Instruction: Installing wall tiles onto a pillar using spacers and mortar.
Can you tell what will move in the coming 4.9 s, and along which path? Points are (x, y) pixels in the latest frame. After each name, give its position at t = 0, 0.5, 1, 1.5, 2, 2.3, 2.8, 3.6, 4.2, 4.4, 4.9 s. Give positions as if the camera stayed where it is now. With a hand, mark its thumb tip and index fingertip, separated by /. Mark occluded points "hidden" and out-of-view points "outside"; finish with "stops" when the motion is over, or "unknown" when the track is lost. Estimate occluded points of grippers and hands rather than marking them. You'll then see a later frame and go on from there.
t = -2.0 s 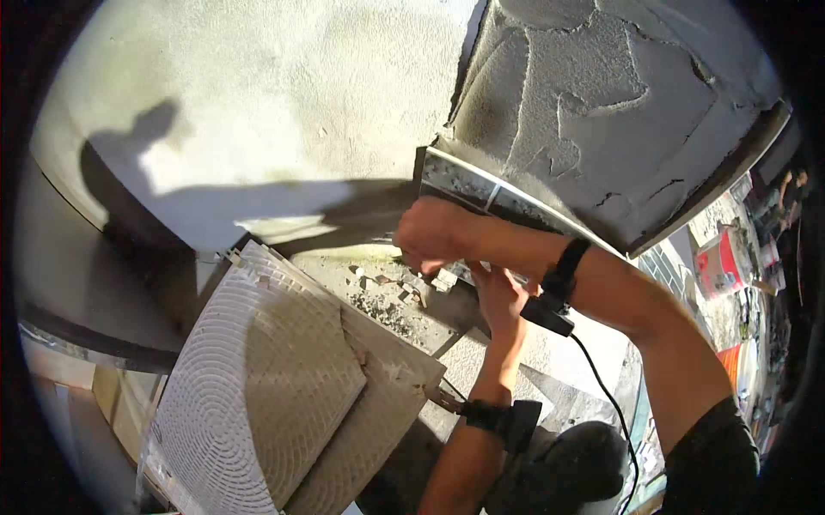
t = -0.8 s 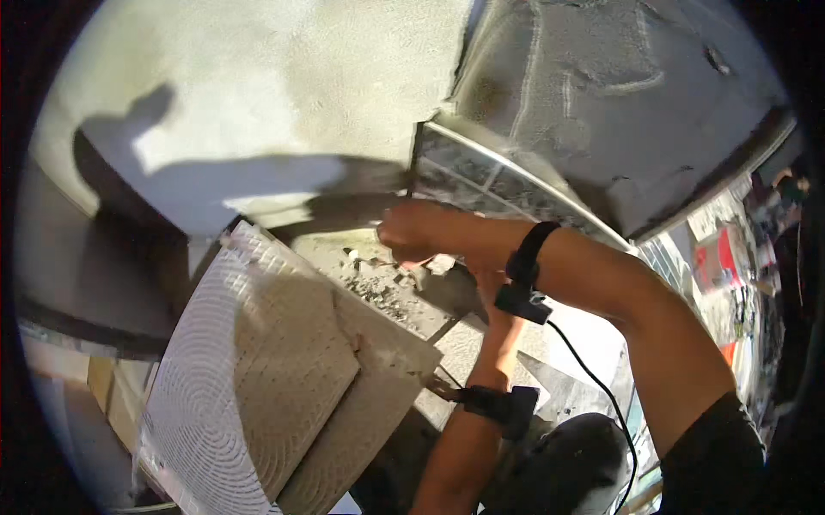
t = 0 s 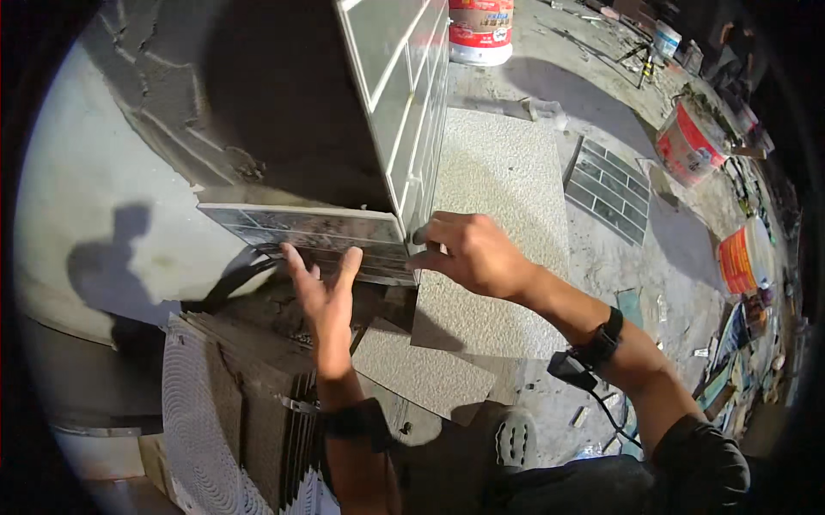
small beige textured tile: (423, 370) (423, 370) (423, 370) (423, 370) (423, 370) (423, 370) (404, 375) (381, 342) (356, 320) (347, 315) (337, 319)
large beige textured tile: (496, 212) (496, 212) (496, 212) (496, 212) (496, 212) (496, 212) (496, 212) (496, 212) (496, 212) (496, 212) (490, 238)
left hand: (353, 252)/(293, 244) (306, 247)/(274, 250) (320, 243)/(283, 245) (339, 249)/(301, 259) (355, 287)/(327, 289) (389, 376)/(383, 383) (407, 393)/(398, 402) (382, 362)/(378, 357) (343, 337)/(340, 335) (334, 339)/(326, 338) (323, 339)/(316, 342)
right hand: (417, 265)/(427, 243) (405, 260)/(412, 238) (411, 258)/(433, 247) (418, 263)/(425, 247) (461, 376)/(460, 372) (472, 394)/(471, 371) (463, 388)/(467, 373) (448, 336)/(441, 325) (538, 303)/(537, 297) (567, 302)/(569, 294) (574, 250)/(570, 249)

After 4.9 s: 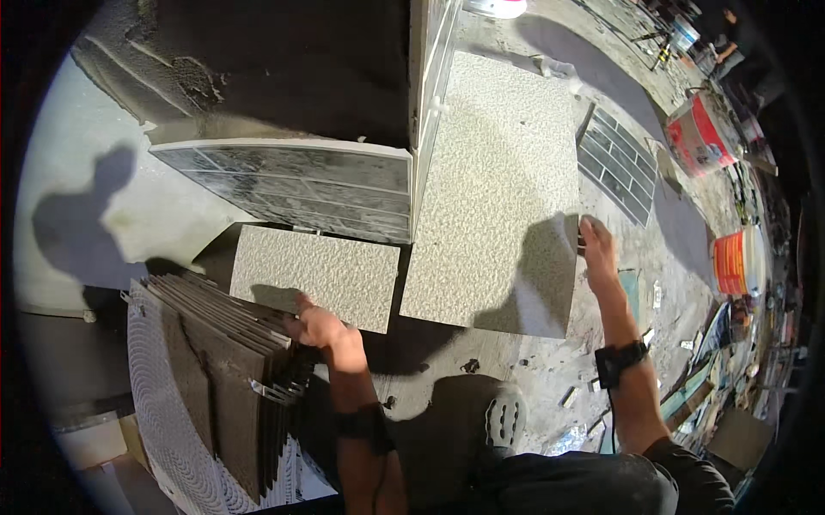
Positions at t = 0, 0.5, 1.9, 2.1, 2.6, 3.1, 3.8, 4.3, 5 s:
small beige textured tile: (316, 277) (301, 282) (338, 263) (321, 270) stops
large beige textured tile: (498, 196) (480, 192) (506, 195) (494, 194) stops
left hand: (299, 299)/(291, 301) (282, 321)/(277, 299) (298, 293)/(300, 284) (304, 293)/(302, 285) (294, 304)/(301, 285) (298, 302)/(296, 289) (295, 311)/(295, 291) (292, 309)/(299, 291) (291, 308)/(292, 287)
right hand: (583, 222)/(577, 220) (561, 197)/(557, 189) (567, 200)/(563, 193) (568, 201)/(563, 193) (568, 197)/(564, 190) stops

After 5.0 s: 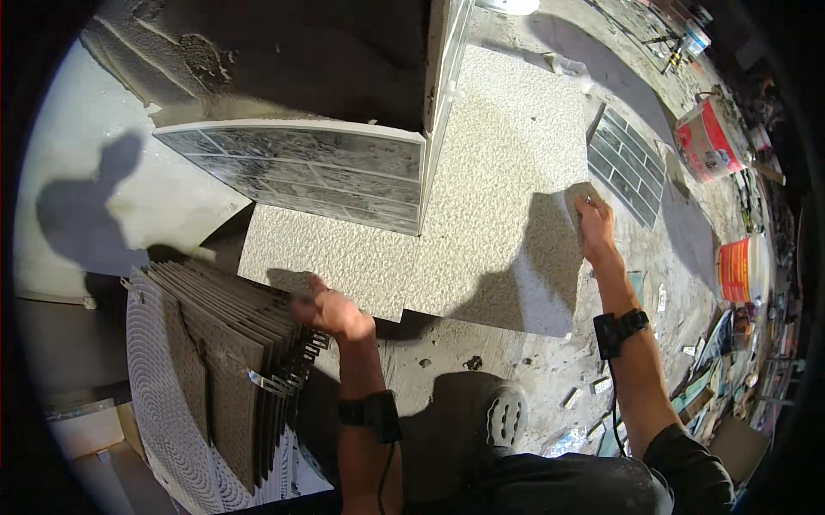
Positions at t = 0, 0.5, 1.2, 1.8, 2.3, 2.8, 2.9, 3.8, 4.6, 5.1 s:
large beige textured tile: (504, 191) (503, 192) (505, 191) (505, 192) (519, 195) stops
left hand: (296, 298)/(298, 277) (308, 315)/(292, 282) (331, 318)/(311, 280) (304, 287)/(302, 281) (322, 275)/(314, 276) (310, 282)/(311, 278) (311, 281)/(313, 278) (321, 279)/(313, 276) (315, 273)/(303, 292) (312, 277)/(308, 278)

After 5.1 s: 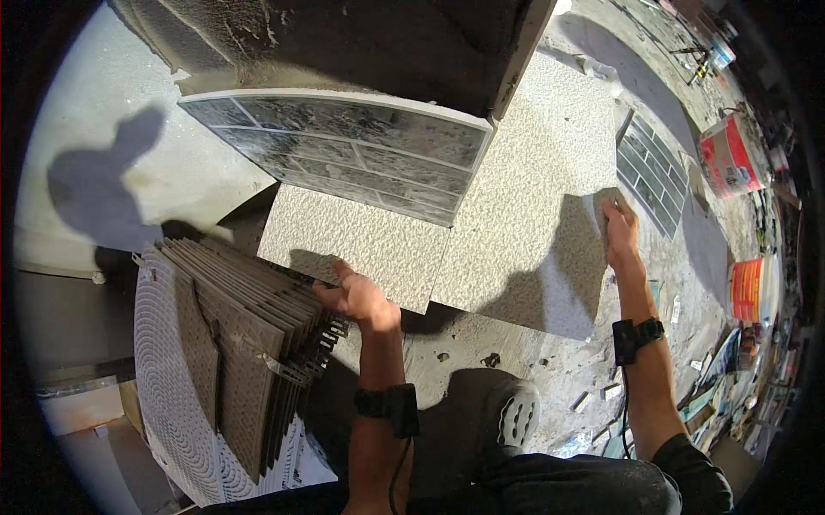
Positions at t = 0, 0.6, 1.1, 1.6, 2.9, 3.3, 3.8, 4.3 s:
small beige textured tile: (355, 246) (350, 248) (346, 249) (338, 240) (658, 333) (646, 334) (652, 341) (658, 343)
left hand: (325, 266)/(320, 266) (330, 262)/(316, 276) (328, 265)/(312, 281) (322, 267)/(307, 271) (537, 325)/(540, 317) (494, 309)/(486, 303) (374, 250)/(360, 242) (352, 243)/(346, 234)
right hand: (606, 200)/(601, 193) (603, 199)/(598, 190) (604, 198)/(600, 189) (603, 200)/(599, 193) (670, 350)/(664, 346) (656, 353)/(650, 354) (663, 363)/(662, 365) (662, 346)/(664, 354)

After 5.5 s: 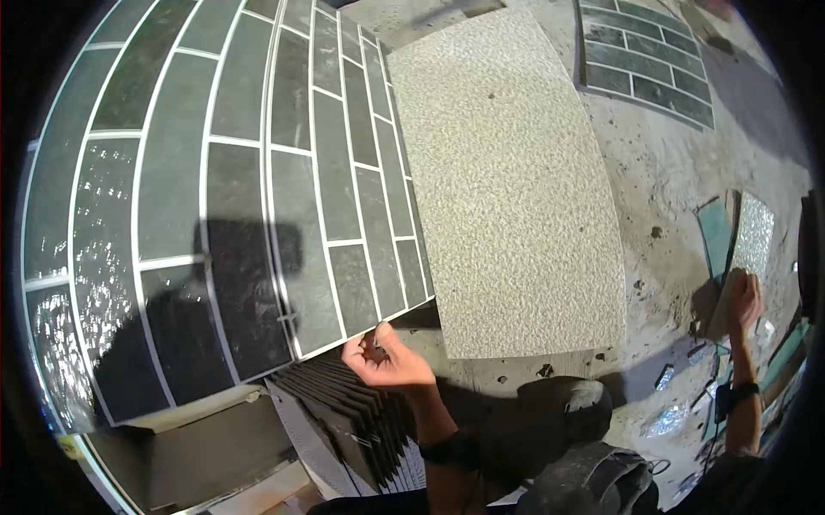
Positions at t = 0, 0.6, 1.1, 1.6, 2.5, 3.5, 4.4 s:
left hand: (374, 327)/(364, 331) (397, 318)/(353, 319) (401, 321)/(381, 315) (407, 306)/(384, 307) (383, 326)/(376, 323) (377, 320)/(363, 324) (378, 321)/(368, 329)
right hand: (743, 275)/(745, 279) (744, 264)/(746, 268) (742, 264)/(742, 269) (742, 265)/(741, 270) (747, 259)/(747, 262) stops

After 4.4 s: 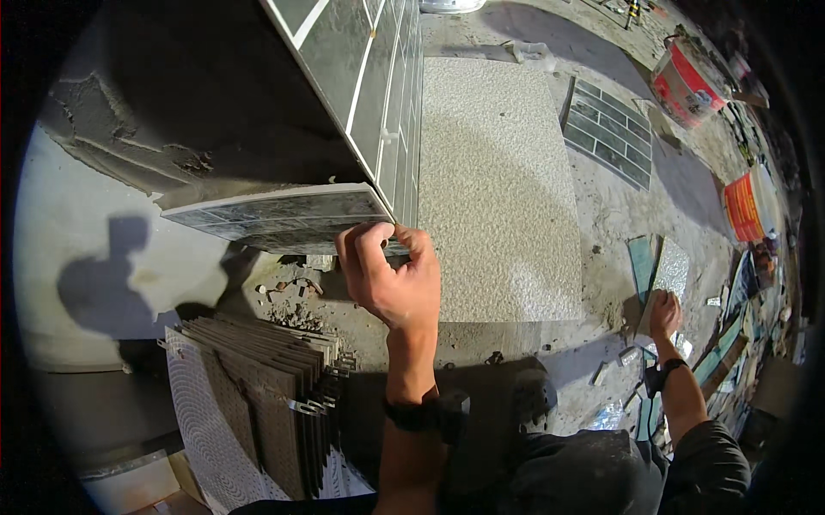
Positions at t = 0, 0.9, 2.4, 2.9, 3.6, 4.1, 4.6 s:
left hand: (395, 232)/(392, 229) (424, 380)/(425, 359) outside outside outside outside outside
right hand: (665, 292)/(666, 296) (648, 420)/(651, 419) (731, 48)/(733, 52) outside outside outside outside

